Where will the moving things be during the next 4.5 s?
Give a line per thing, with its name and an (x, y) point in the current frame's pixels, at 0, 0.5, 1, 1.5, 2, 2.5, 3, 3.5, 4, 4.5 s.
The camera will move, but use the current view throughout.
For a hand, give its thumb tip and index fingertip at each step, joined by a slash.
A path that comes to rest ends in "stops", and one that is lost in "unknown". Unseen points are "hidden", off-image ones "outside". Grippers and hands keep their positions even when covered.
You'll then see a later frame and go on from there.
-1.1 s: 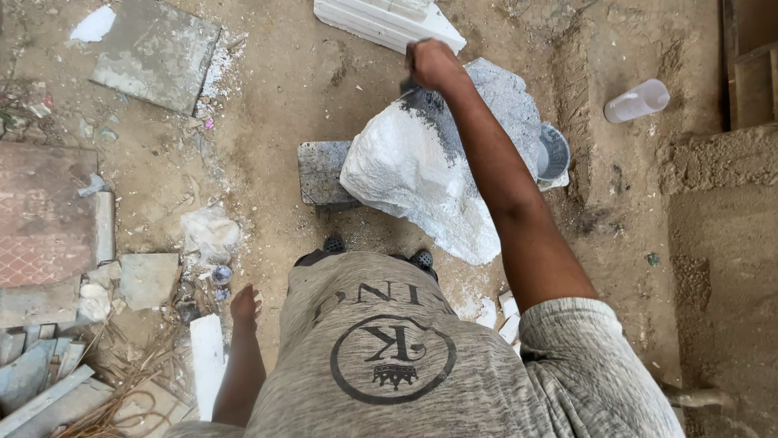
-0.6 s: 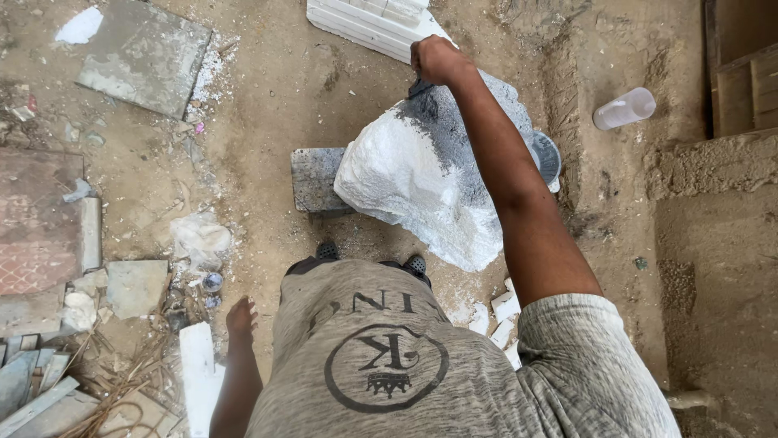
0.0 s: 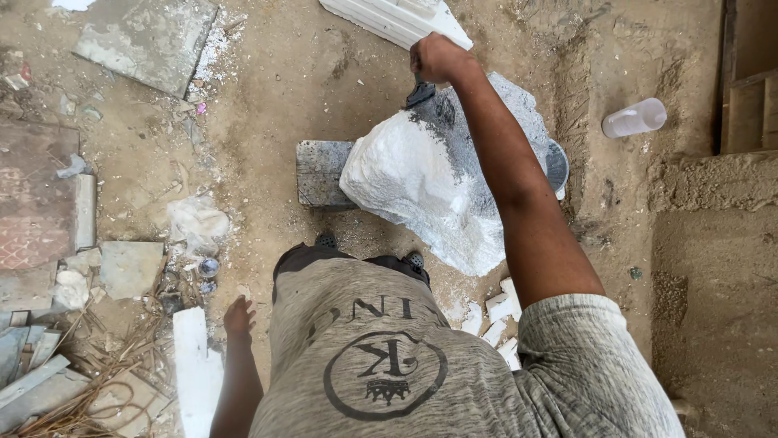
dark paintbrush: (421, 85) (427, 70) (419, 62) (434, 114) (438, 107) (436, 103) (430, 109) (419, 87) (405, 74) (446, 53)
left hand: (242, 286)/(244, 286) (234, 297)/(236, 296) (232, 283)/(234, 281) (243, 261)/(245, 261) (254, 274)/(256, 276) (249, 271)/(250, 269) (251, 281)/(252, 279) (248, 290)/(249, 289) (245, 302)/(246, 300) (245, 281)/(246, 280)
right hand: (423, 63)/(418, 61) (428, 56)/(421, 53) (425, 49)/(423, 46) (447, 73)/(453, 79) (449, 85)/(453, 86) (444, 80)/(447, 87) (436, 72)/(442, 78) (415, 44)/(420, 58) (384, 48)/(402, 57) (487, 36)/(478, 38)

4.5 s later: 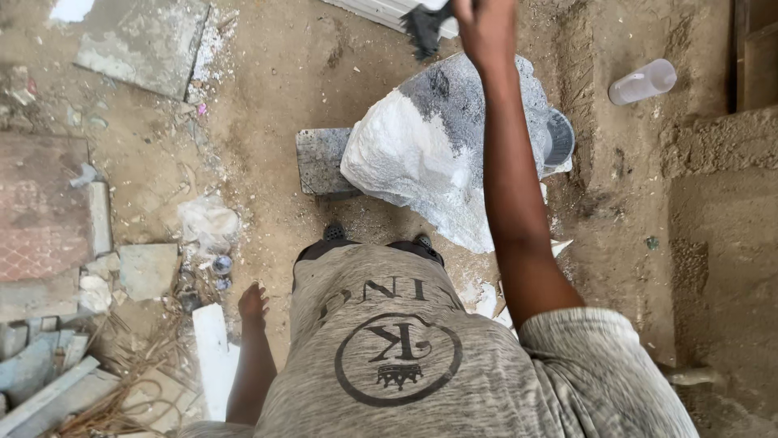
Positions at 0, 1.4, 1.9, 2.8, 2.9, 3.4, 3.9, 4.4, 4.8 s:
dark paintbrush: (438, 19) (444, 110) (452, 140) (437, 114) (432, 125) (429, 128) (428, 117) (430, 124) (447, 137)
left hand: (257, 271)/(259, 271) (264, 275)/(266, 277) (267, 118)/(269, 117) (372, 175)/(387, 140) (374, 172)/(387, 138) (368, 171)/(385, 134) (369, 170)/(388, 134) (366, 170)/(390, 137) (369, 172)/(391, 141)
right hand: outside/(469, 0) (461, 82)/(464, 92) (475, 134)/(473, 142) (436, 101)/(444, 109) (438, 103)/(445, 112) (430, 111)/(438, 113) (423, 107)/(433, 110) (426, 112)/(435, 113) (442, 164)/(443, 160)

